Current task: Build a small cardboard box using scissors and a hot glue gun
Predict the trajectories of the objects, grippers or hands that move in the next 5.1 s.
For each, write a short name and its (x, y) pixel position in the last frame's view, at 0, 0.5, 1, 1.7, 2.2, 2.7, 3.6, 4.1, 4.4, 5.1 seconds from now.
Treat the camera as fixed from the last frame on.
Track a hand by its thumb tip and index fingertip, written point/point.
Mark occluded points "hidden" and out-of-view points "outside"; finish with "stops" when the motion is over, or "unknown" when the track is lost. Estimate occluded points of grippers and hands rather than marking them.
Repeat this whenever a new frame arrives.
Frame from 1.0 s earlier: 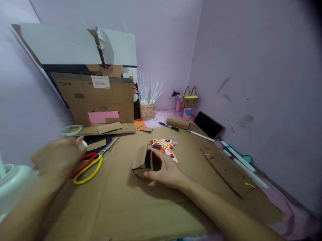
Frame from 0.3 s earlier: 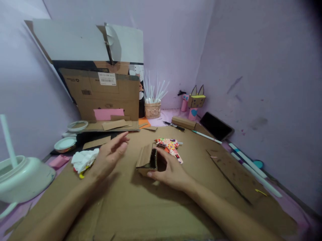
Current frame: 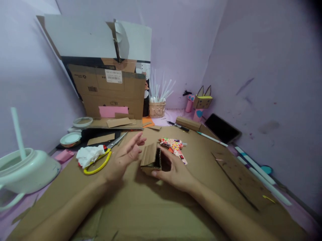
small cardboard box: (151, 159) (151, 159) (151, 161) (139, 147) (138, 146) (138, 145) (139, 145) (139, 144) (139, 147) (154, 156)
colorful patterned hot glue gun: (175, 147) (175, 147) (173, 148) (185, 141) (168, 158) (166, 160) (163, 164) (164, 160) (178, 143) (167, 149)
left hand: (138, 146)/(141, 133) (144, 147)/(147, 140) (151, 181)/(147, 145) (143, 159)/(134, 137) (143, 159)/(129, 135) (140, 157)/(129, 134) (139, 158)/(128, 134) (140, 157)/(127, 133) (142, 161)/(131, 134) (140, 160)/(141, 134)
right hand: (150, 173)/(150, 147) (148, 175)/(151, 145) (174, 150)/(180, 151) (181, 156)/(178, 147) (168, 170)/(165, 164) (167, 172)/(164, 168) (166, 175)/(164, 172) (168, 171)/(166, 170) (180, 152)/(179, 152) (173, 150)/(172, 135)

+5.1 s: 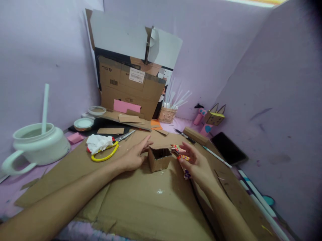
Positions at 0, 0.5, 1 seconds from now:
left hand: (146, 159)/(151, 135) (152, 167)/(151, 139) (151, 165)/(154, 139)
right hand: (180, 158)/(181, 143) (167, 164)/(168, 141) (170, 161)/(171, 151)

